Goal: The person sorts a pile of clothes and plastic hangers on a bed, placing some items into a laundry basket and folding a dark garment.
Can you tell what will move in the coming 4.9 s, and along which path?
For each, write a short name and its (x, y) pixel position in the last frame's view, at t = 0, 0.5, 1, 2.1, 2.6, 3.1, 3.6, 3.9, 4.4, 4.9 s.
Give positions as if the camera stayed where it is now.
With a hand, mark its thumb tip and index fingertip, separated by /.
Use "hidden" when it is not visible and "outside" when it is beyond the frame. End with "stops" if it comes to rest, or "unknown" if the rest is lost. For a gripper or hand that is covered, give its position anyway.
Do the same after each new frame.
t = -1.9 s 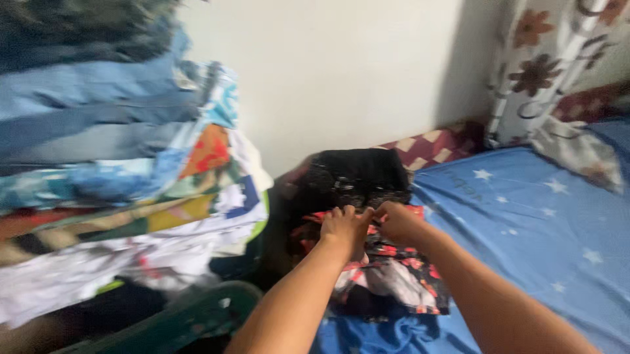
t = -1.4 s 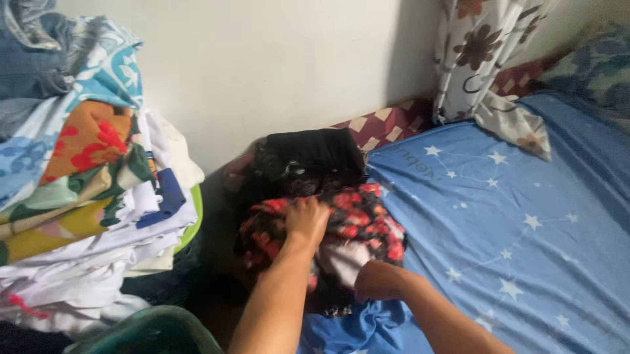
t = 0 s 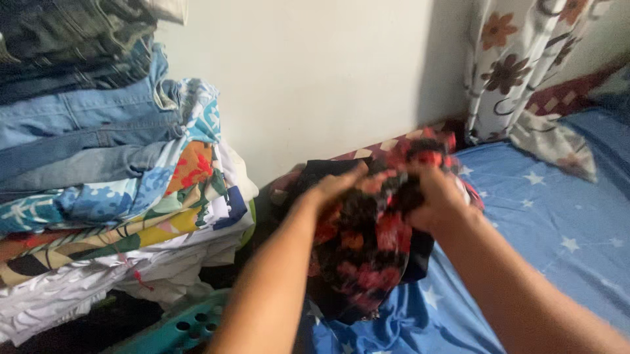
red and black floral garment: (379, 226) (226, 151) outside (230, 352) (230, 352) (230, 352) (230, 352) (230, 352) (230, 352) hidden
dark gray folded garment: (418, 256) (418, 256) (418, 256) (368, 274) (380, 285) (392, 262) (374, 185) (289, 85) (92, 325) outside
left hand: (364, 167)/(367, 182) (202, 95)/(206, 95) outside (333, 257)/(315, 266) (333, 277)/(323, 288) (379, 243)/(384, 248) (329, 202)/(362, 213) (203, 107)/(253, 110) outside/(6, 268) (121, 351)/(122, 334)
right hand: (399, 162)/(390, 162) (291, 177)/(270, 207) (268, 323)/(278, 315) (391, 262)/(394, 257) (378, 249)/(381, 234) (410, 265)/(400, 251) (413, 170)/(395, 166) (348, 85)/(316, 88) (282, 334)/(281, 326) (244, 326)/(225, 307)

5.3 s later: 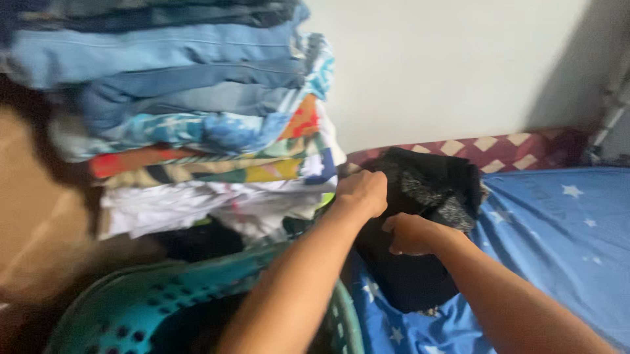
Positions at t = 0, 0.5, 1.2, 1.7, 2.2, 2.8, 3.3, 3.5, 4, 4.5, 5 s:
plain black garment: (408, 275) (403, 260) (410, 247) (425, 224) (377, 103) (209, 327) (282, 264) stops
black garment with silver print: (428, 200) (428, 200) (428, 200) (428, 200) (428, 200) (428, 200) (428, 200) (428, 200) (440, 203) (437, 217) (494, 249)
left hand: (373, 201)/(374, 196) (355, 241)/(341, 245) (358, 245)/(349, 252) (375, 215)/(372, 219) (267, 217)/(269, 243) outside (409, 242)/(386, 227) (453, 205)/(425, 177) (422, 211)/(396, 178) (418, 201)/(411, 201) (438, 230)/(441, 226)
right hand: (396, 252)/(388, 230) (432, 263)/(426, 244) (426, 272)/(424, 251) (461, 239)/(462, 222) (466, 109)/(429, 80) outside (509, 213)/(496, 192) (534, 199)/(524, 182) (463, 210)/(465, 201) (444, 204)/(454, 209) (505, 245)/(502, 241)

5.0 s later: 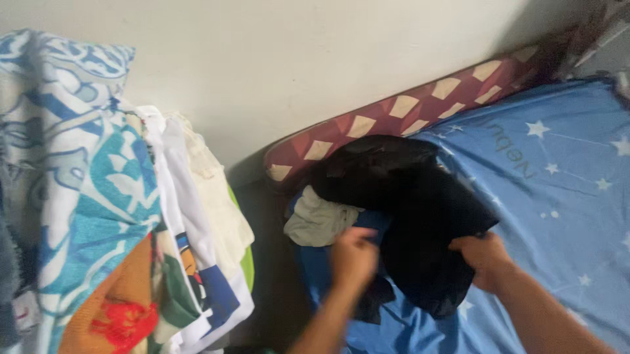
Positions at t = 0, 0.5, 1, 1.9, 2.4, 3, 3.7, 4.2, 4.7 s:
black garment with silver print: (433, 246) (423, 250) (406, 255) outside hidden outside stops
small white and black cloth bundle: (317, 220) (317, 220) (341, 237) outside outside outside hidden hidden hidden
left hand: (368, 247)/(371, 235) (377, 312)/(369, 270) (351, 264)/(348, 240) outside unknown
right hand: (445, 243)/(441, 230) (442, 252)/(442, 235) (414, 257)/(416, 230) outside unknown

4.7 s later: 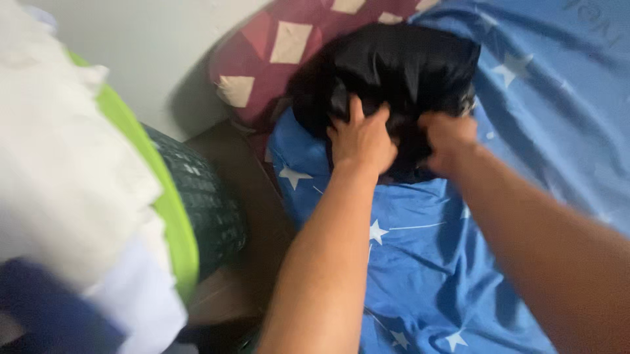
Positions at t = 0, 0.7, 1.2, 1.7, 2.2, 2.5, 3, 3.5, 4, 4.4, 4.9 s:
black satin folded garment: (394, 93) (509, 300) hidden outside outside outside hidden hidden hidden hidden hidden
left hand: (390, 139)/(386, 103) (436, 301)/(353, 294) unknown
right hand: (419, 152)/(426, 114) outside/(579, 326) unknown

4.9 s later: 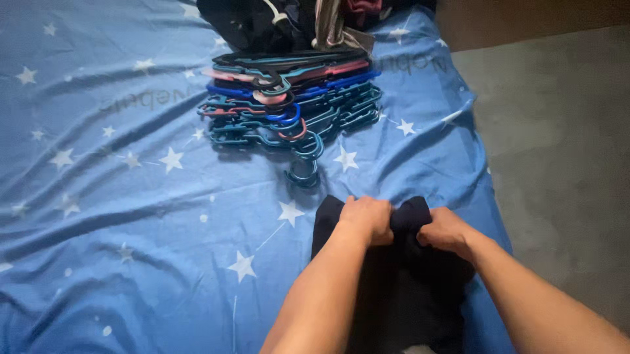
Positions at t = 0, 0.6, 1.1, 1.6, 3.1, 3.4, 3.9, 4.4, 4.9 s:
dark navy folded garment: (399, 270) (407, 339) hidden hidden hidden hidden hidden hidden hidden
right hand: (422, 237)/(420, 221) outside/(463, 306) unknown

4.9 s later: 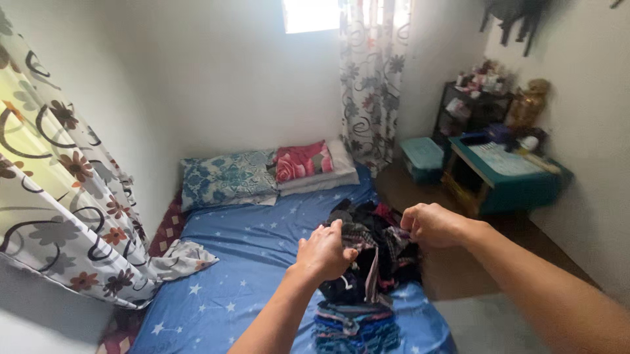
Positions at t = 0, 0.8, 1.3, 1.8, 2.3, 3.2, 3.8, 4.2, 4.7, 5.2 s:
heap of mixed dark clothes: (372, 251) (372, 251) (372, 251) (372, 251) (372, 251) (372, 251) (372, 251) (344, 242) (348, 238) (343, 228)
left hand: (356, 253)/(337, 223) (484, 152)/(455, 142) (490, 95)/(466, 88) (438, 94)/(422, 96) (401, 82)/(385, 85) (363, 135)/(346, 142) (356, 205)/(338, 215) (358, 220)/(340, 229) (356, 238)/(355, 254) (331, 233)/(333, 238)
right hand: (419, 232)/(408, 228) (495, 149)/(486, 147) (499, 109)/(492, 108) (455, 84)/(450, 83) (407, 86)/(401, 87) (367, 145)/(363, 145) (350, 212)/(340, 206) (350, 221)/(339, 210) (364, 226)/(349, 222) (333, 195)/(326, 188)

